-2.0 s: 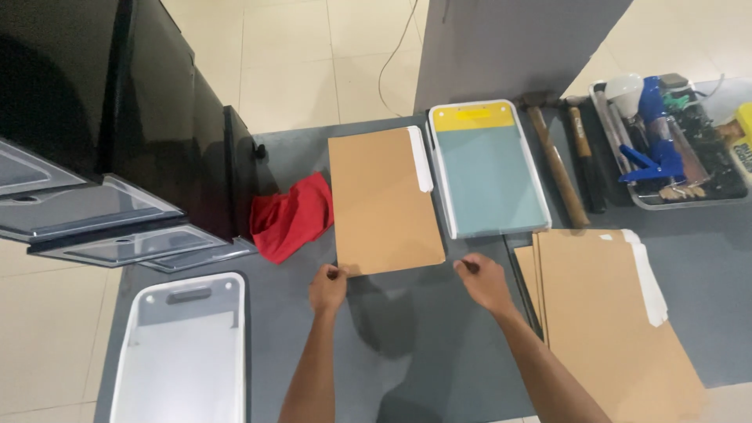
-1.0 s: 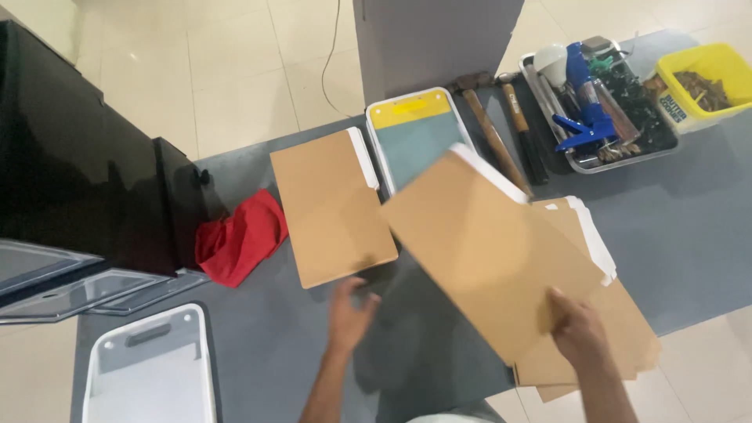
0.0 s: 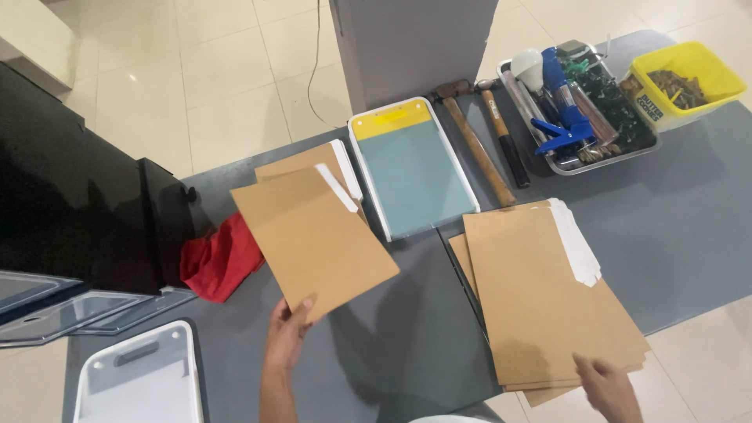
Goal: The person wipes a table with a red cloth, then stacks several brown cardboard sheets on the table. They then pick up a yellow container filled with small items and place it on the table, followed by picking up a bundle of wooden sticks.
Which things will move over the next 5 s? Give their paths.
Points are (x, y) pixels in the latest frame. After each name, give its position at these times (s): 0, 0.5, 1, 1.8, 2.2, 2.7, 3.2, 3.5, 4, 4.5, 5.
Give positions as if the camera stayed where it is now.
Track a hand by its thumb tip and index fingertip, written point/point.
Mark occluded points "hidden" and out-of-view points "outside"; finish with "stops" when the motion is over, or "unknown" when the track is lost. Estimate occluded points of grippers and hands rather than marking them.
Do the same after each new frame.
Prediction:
brown cardboard folder: (311, 244) (508, 256) (553, 295) (601, 327) hidden hidden hidden hidden hidden hidden hidden
brown cardboard folder: (296, 163) (296, 163) (319, 219) (494, 236) (563, 293) (547, 293) (547, 293) (547, 293) hidden hidden hidden
brown cardboard folder: hidden hidden hidden (322, 217) (322, 217) (316, 221) (331, 249) (399, 250) (534, 299) (541, 306) (532, 293)
brown cardboard folder: hidden hidden hidden hidden hidden hidden (310, 217) (310, 217) (310, 217) (323, 217) (317, 235)
left hand: (310, 299)/(313, 293) (426, 308)/(414, 290) (300, 282)/(285, 285) (457, 323)/(453, 305) (309, 276)/(277, 272) (296, 286)/(282, 287) (327, 309)/(316, 292) (380, 337)/(367, 306) (331, 297)/(314, 289) (305, 289)/(276, 289) (302, 298)/(307, 297)
right hand: (575, 358)/(582, 382) (549, 313)/(551, 306) (601, 367)/(598, 373) (541, 315)/(538, 302) (613, 368)/(605, 354) (611, 378)/(629, 399) (461, 293)/(461, 282) (463, 279)/(459, 270) (592, 335)/(595, 321) (603, 345)/(619, 338) (524, 288)/(528, 280)

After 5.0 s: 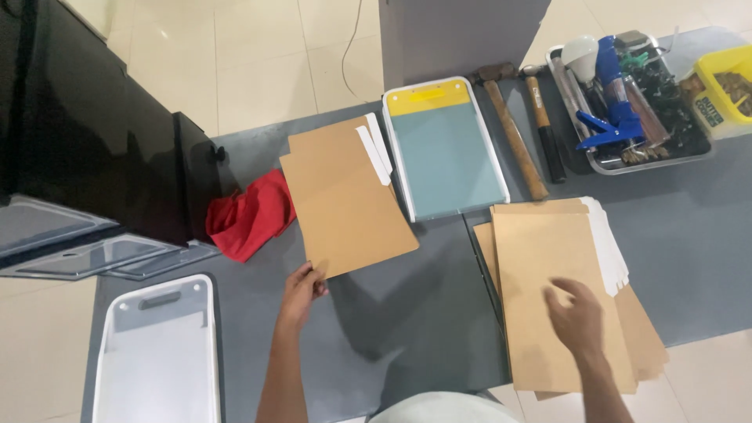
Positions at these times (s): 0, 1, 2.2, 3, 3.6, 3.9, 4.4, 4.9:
brown cardboard folder: (347, 209) (362, 221) (564, 289) hidden hidden hidden hidden hidden
stack of brown cardboard folders: (562, 296) (562, 296) (562, 296) (581, 306) (601, 321) (627, 301) (681, 290) (743, 315)
left hand: (321, 271)/(325, 271) (325, 283)/(322, 268) (483, 330)/(467, 312) (534, 333)/(513, 328) (551, 355)/(520, 329) (556, 353)/(537, 324) (538, 308)/(533, 290) (605, 322)/(582, 297)
right hand: (546, 289)/(551, 281) (437, 260)/(431, 256) (622, 327)/(650, 324) (604, 316)/(617, 323) (616, 329)/(624, 330) (645, 321)/(641, 314) (672, 296)/(662, 283) (666, 301)/(666, 278)

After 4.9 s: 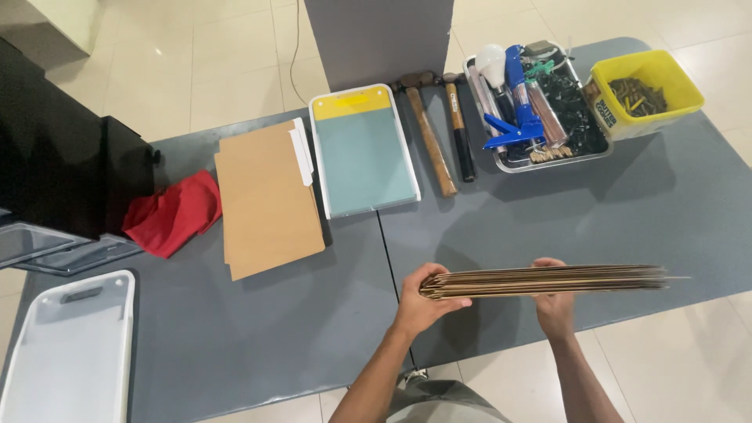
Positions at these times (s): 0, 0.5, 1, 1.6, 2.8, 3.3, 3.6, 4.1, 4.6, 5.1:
stack of brown cardboard folders: (543, 281) (497, 237) (454, 300) (494, 296) (499, 281) stops
brown cardboard folder: (268, 202) (268, 202) (268, 202) (268, 202) (268, 202) (272, 207) (278, 215) (329, 226) (485, 274) (516, 306)
brown cardboard folder: hidden hidden hidden hidden hidden hidden hidden (249, 215) (244, 219) (436, 217)
left hand: (467, 300)/(453, 278) (459, 284)/(445, 269) (424, 311)/(408, 305) (468, 309)/(449, 296) (282, 251)/(288, 266) (274, 263)/(281, 269) (273, 274)/(286, 271) (225, 261)/(252, 256) (238, 277)/(239, 261) (420, 315)/(424, 296)
right hand: (534, 283)/(542, 263) (525, 257)/(530, 251) (481, 278)/(507, 281) (523, 277)/(549, 287) (321, 259)/(331, 258) (311, 256)/(318, 263) (327, 250)/(328, 255) (407, 245)/(395, 244) (568, 328)/(553, 327) (568, 337)/(570, 335)

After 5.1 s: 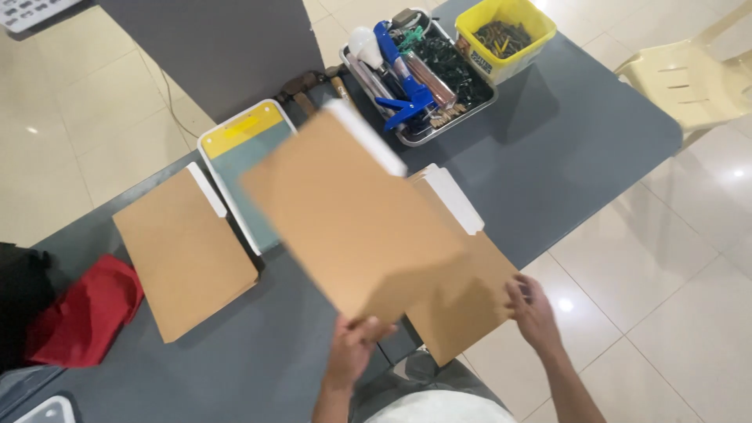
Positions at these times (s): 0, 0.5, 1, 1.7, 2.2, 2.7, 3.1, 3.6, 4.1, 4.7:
brown cardboard folder: (353, 217) (439, 267) (457, 250) (433, 237) (433, 237) (433, 237) hidden hidden hidden hidden
brown cardboard folder: (186, 253) (186, 253) (186, 253) (178, 233) (165, 288) (342, 233) (435, 238) (446, 243) (447, 236) (447, 236)
brown cardboard folder: hidden hidden hidden hidden (160, 229) (160, 229) (160, 229) (160, 229) (162, 236) (172, 288)
left hand: (372, 319)/(371, 297) (413, 331)/(411, 338) (319, 294)/(317, 290) (190, 305)/(194, 308) (223, 352)/(222, 338) (295, 314)/(299, 288) (299, 279)/(294, 275) (197, 308)/(176, 315) (180, 304)/(160, 320) (241, 349)/(245, 331)
right hand: (511, 282)/(515, 278) (489, 323)/(501, 334) (509, 303)/(503, 307) (404, 266)/(410, 259) (264, 297)/(268, 290) (415, 264)/(419, 249) (496, 274)/(499, 276) (504, 277)/(528, 286) (503, 268)/(518, 269) (261, 310)/(267, 298)

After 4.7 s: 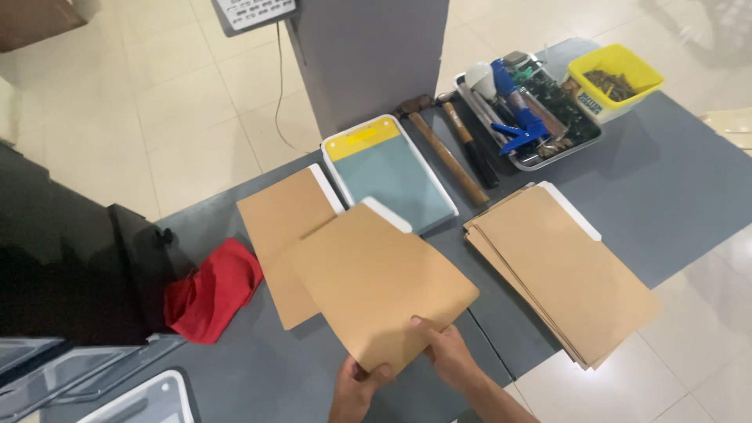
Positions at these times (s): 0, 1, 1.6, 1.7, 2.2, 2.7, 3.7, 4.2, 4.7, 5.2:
brown cardboard folder: (380, 286) (577, 271) (671, 256) (671, 256) hidden hidden hidden hidden hidden hidden
brown cardboard folder: (282, 221) (304, 260) (453, 228) (522, 223) (571, 266) (561, 285) (575, 271) hidden hidden hidden
brown cardboard folder: hidden hidden (330, 243) (330, 243) (330, 243) (306, 257) (385, 276) (571, 263) (581, 283) (575, 283)
brown cardboard folder: hidden hidden hidden hidden hidden hidden (280, 216) (280, 216) (312, 244) (311, 253)
left hand: (384, 361)/(378, 343) (286, 322)/(280, 324) (419, 320)/(398, 287) (483, 312)/(467, 285) (447, 297)/(425, 284) (299, 321)/(264, 332) (388, 353)/(369, 322) (333, 316)/(318, 310) (296, 310)/(274, 322) (285, 320)/(273, 329)
right hand: (418, 321)/(408, 312) (608, 314)/(612, 308) (556, 299)/(551, 273) (580, 281)/(572, 265) (604, 316)/(613, 310) (613, 339)/(644, 345) (430, 318)/(425, 311) (619, 297)/(616, 292) (634, 332)/(640, 337) (621, 331)/(642, 341)

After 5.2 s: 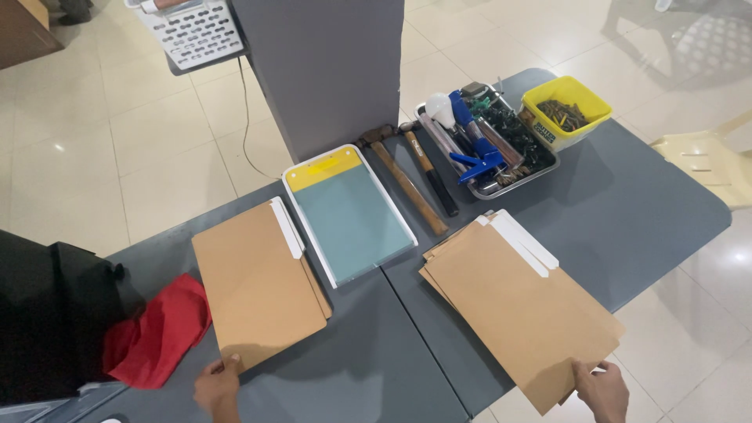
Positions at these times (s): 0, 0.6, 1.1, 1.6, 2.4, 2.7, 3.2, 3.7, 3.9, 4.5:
brown cardboard folder: (259, 288) (244, 292) (241, 306) (297, 308) (518, 297) (516, 294) (504, 313) stops
brown cardboard folder: hidden hidden hidden (234, 300) (234, 300) (234, 300) (252, 292) (246, 309) (232, 312) (386, 294)
brown cardboard folder: hidden hidden hidden hidden hidden hidden hidden (325, 314) (290, 359) (254, 310)
left hand: (236, 356)/(224, 366) (213, 354)/(210, 355) (223, 365)/(219, 357) (293, 373)/(274, 342) (411, 351)/(404, 332) (271, 352)/(257, 347) (255, 361)/(241, 356) (254, 377)/(245, 376) (238, 372)/(237, 365) (383, 377)/(382, 359)
right hand: (575, 360)/(596, 370) (563, 348)/(598, 345) (468, 317)/(473, 311) (416, 341)/(414, 323) (572, 334)/(578, 331) (571, 330)/(577, 325) (455, 320)/(463, 310) (335, 364)/(340, 357) (340, 366)/(341, 366) (458, 334)/(456, 325)

